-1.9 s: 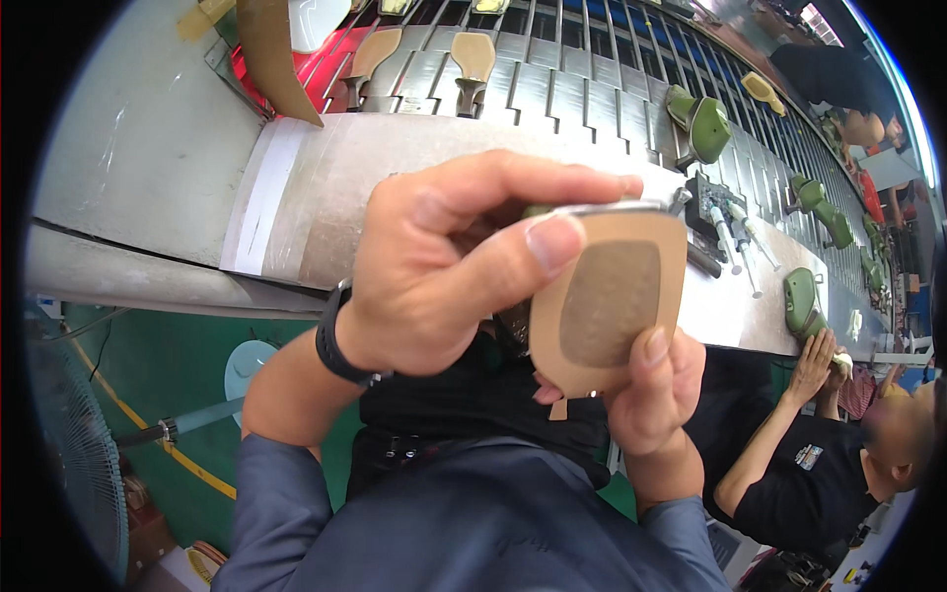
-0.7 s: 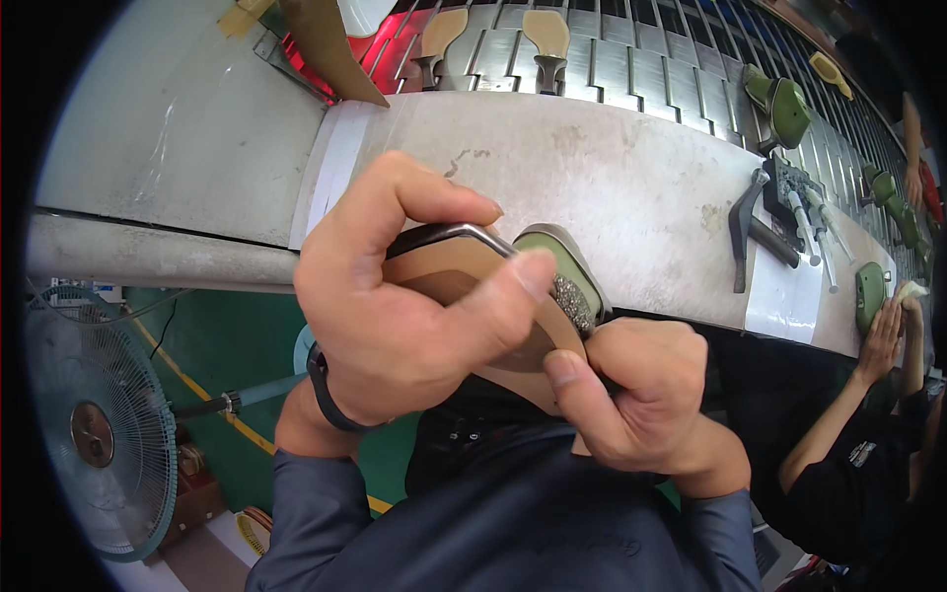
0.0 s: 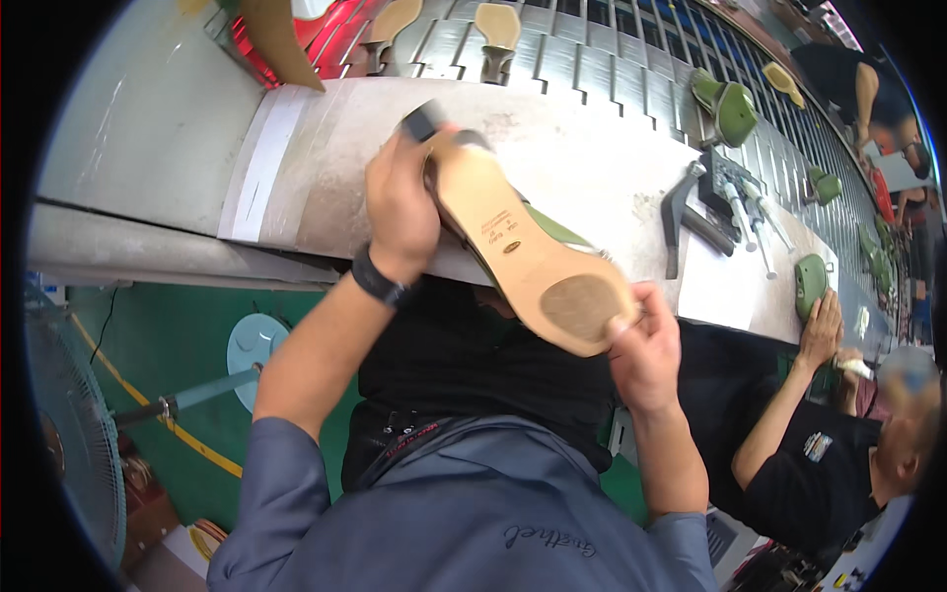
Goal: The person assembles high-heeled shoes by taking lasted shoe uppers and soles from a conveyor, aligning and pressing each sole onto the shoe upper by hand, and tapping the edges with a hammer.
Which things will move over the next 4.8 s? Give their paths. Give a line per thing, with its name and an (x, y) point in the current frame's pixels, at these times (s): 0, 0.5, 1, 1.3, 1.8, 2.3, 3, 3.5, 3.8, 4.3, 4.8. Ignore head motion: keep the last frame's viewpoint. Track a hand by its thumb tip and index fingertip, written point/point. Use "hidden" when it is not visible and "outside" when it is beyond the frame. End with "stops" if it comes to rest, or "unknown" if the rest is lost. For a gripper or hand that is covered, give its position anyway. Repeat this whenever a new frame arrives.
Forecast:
silver shoe upper on green last: (518, 222) (487, 229) (474, 225) (478, 231) (506, 231) (507, 231) (479, 202) (495, 206) (495, 201) (511, 190) (527, 197)
tan sole with metallic heel: (515, 244) (523, 274) (498, 263) (509, 248) (541, 235) (542, 234) (511, 238) (507, 239) (512, 234) (536, 233) (535, 243)
left hand: (412, 126)/(455, 130) (416, 108)/(535, 162) (405, 135)/(527, 166) (457, 75)/(536, 136) (535, 85)/(555, 114) (536, 79)/(550, 118) (478, 309)/(436, 222) (472, 287)/(481, 213) (494, 246)/(481, 217) (480, 238)/(485, 165) (565, 231)/(549, 142)
right hand: (611, 317)/(612, 283) (548, 266)/(555, 226) (527, 241)/(524, 198) (524, 193)/(525, 160) (528, 170)/(549, 194) (515, 187)/(538, 183) (494, 245)/(488, 173) (508, 249)/(501, 171) (508, 237)/(503, 173) (623, 183)/(640, 145) (698, 236)/(677, 192)

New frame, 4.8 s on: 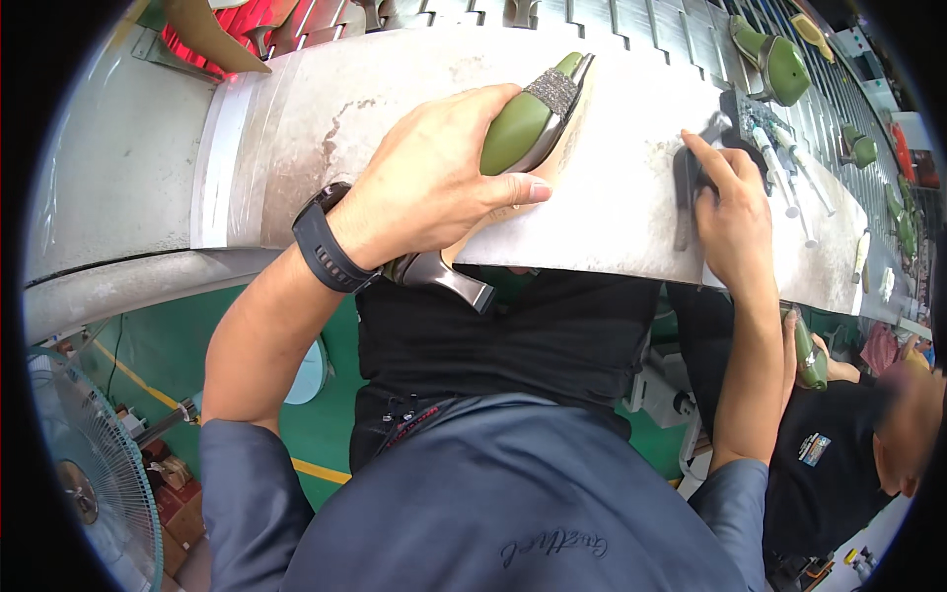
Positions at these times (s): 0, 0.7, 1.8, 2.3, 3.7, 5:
silver shoe upper on green last: (496, 155) (515, 150) (537, 150) (503, 151) (570, 128) (415, 173)
tan sole with metallic heel: (511, 210) (541, 179) (547, 185) (509, 202) (636, 117) (477, 183)
black cobbler's hammer: (691, 178) (680, 135) (632, 228) (571, 266) (850, 318) (599, 262)
left hand: (546, 193)/(518, 84) (530, 199)/(557, 57) (530, 205)/(557, 59) (520, 149)/(525, 99) (641, 192)/outside (502, 264)/(456, 202)
right hand: (719, 189)/(691, 136) (630, 130)/(622, 103) (571, 217)/(591, 164) (533, 240)/(550, 190) (854, 407)/(869, 263) (581, 252)/(569, 217)

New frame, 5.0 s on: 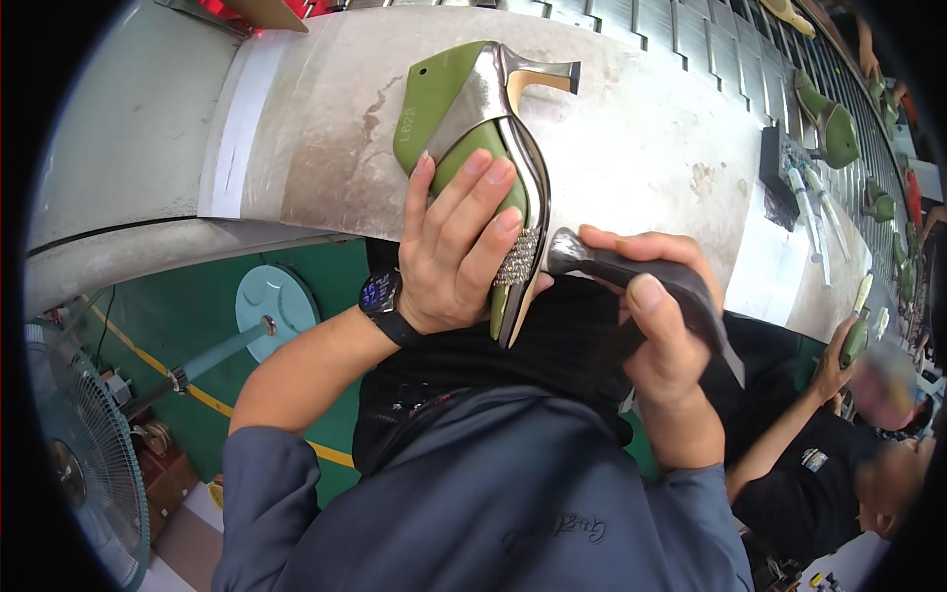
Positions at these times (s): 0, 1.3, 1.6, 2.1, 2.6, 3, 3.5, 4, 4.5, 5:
silver shoe upper on green last: (473, 163) (477, 163) (488, 167) (492, 170) (475, 153) (467, 146) (463, 145) (455, 143) (465, 142) (375, 74)
tan sole with metallic heel: (540, 185) (550, 176) (558, 173) (562, 167) (547, 165) (539, 166) (545, 167) (536, 159) (545, 160) (394, 139)
black cobbler's hammer: (658, 289) (670, 186) (655, 147) (644, 117) (626, 59) (667, 140) (657, 407) (723, 190) (765, 283) (638, 190)
left hand: (549, 270)/(522, 204) (528, 260)/(530, 234) (537, 270)/(537, 239) (539, 275)/(542, 240) (528, 246)/(532, 216) (554, 266)/(522, 196) (554, 269)/(520, 196) (547, 270)/(515, 185) (558, 272)/(524, 186) (278, 226)/(309, 123)
right hand: (637, 273)/(627, 235) (633, 182)/(615, 156) (614, 141)/(598, 119) (591, 97)/(579, 95) (555, 53)/(549, 71) (605, 120)/(588, 127) (587, 420)/(607, 357) (696, 162)/(680, 114) (774, 301)/(748, 214) (657, 245)/(663, 181)

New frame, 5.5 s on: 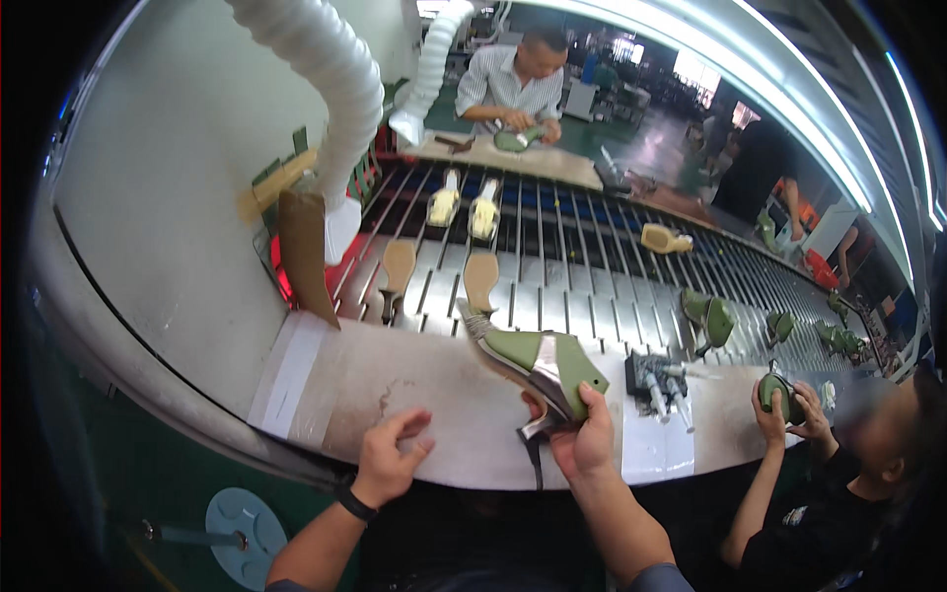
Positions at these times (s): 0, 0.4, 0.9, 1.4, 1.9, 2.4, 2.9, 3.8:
silver shoe upper on green last: (540, 363) (610, 297) stops
tan sole with metallic heel: (525, 388) (599, 318) stops
silver shoe upper on green last: (484, 212) (484, 212) (484, 212) (484, 212) (470, 200) (390, 305) (413, 391) (421, 436)
tan sole with metallic heel: (479, 281) (479, 281) (475, 284) (539, 312) (522, 310) (540, 304) (538, 376) (531, 382)
left hand: (431, 435)/(423, 408) (454, 440)/(441, 413) (492, 314)/(487, 308) (506, 279)/(496, 271) (481, 223)/(455, 190) (377, 357)/(365, 290) (370, 436)/(337, 407) (423, 506)/(426, 501)
right hand: (586, 380)/(557, 364) (608, 302)/(636, 290) (511, 324)/(520, 309) (540, 312)/(535, 314) (514, 323)/(519, 319) (533, 312)/(530, 314) (529, 412)/(557, 382) (512, 413)/(515, 416)

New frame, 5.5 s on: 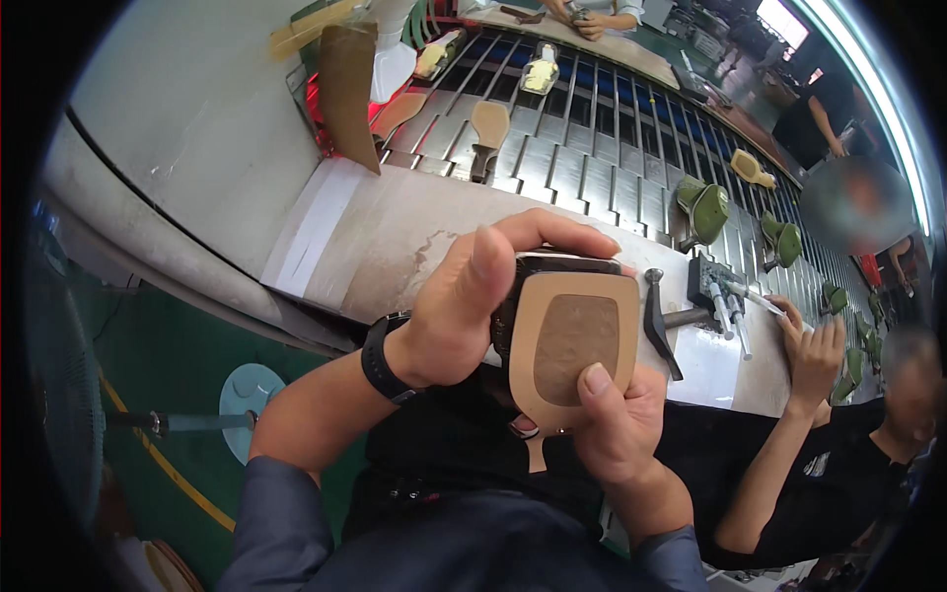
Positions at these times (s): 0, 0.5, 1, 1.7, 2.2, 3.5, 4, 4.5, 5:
silver shoe upper on green last: (515, 303) (514, 302) (514, 303) (542, 306) (510, 292) (525, 341) (502, 324) (474, 311) (470, 312)
tan sole with metallic heel: (570, 355) (565, 356) (564, 363) (604, 303) (559, 357) (513, 365) (521, 331) (501, 341) (491, 339)
left hand: (520, 246)/(594, 229) (569, 385)/(600, 261) (571, 326)/(604, 271) (569, 176)/(628, 184) (518, 290)/(557, 268) (511, 283)/(499, 285) (415, 208)/(461, 240) (448, 214)/(511, 263) (440, 223)/(517, 263)
right hand: (580, 362)/(538, 354) (586, 370)/(537, 361) (579, 373)/(535, 366) (633, 285)/(588, 279) (595, 360)/(537, 363) (488, 369)/(539, 221) (609, 376)/(587, 360) (521, 338)/(516, 308) (517, 318)/(502, 287)

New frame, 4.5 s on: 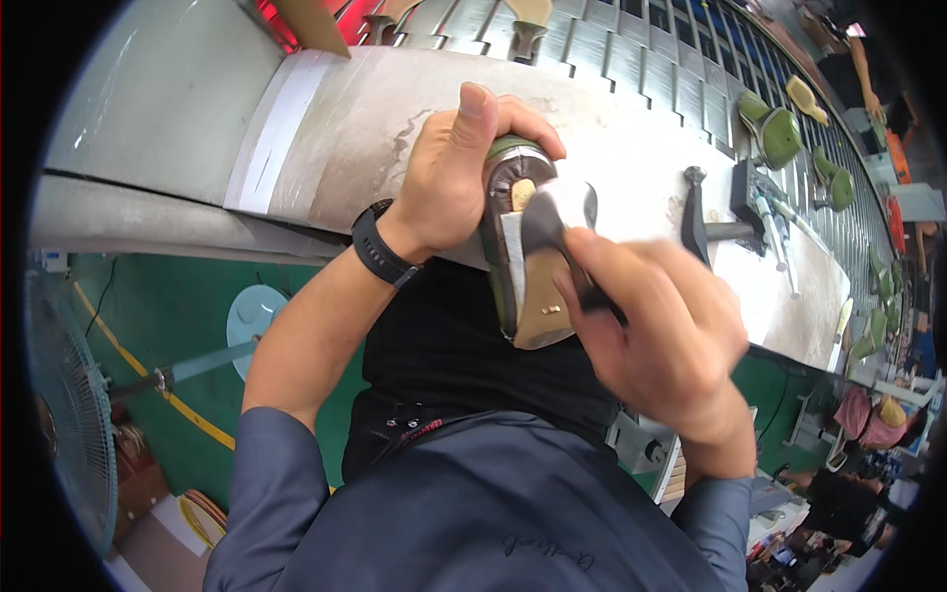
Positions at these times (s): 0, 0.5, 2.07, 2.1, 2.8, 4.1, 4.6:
black cobbler's hammer: (703, 232) (703, 232) (703, 232) (703, 232) (703, 232) (712, 255) (732, 132)
silver shoe upper on green last: (506, 222) (502, 225) (544, 222) (540, 217) (539, 187) (586, 187) (598, 190)
tan sole with metallic heel: (550, 274) (533, 266) (586, 231) (581, 220) (555, 233) (603, 217) (604, 221)
left hand: (468, 79)/(558, 154) (455, 90)/(566, 155) (554, 63)/(562, 82) (528, 57)/(541, 71) (526, 242)/(497, 204) (586, 231)/(633, 123) (577, 241)/(639, 129)
right hand: (576, 267)/(580, 229) (567, 234)/(554, 192) (553, 167)/(578, 150) (550, 172)/(580, 150) (571, 234)/(589, 216) (700, 258)/(686, 214) (699, 142)/(679, 140)

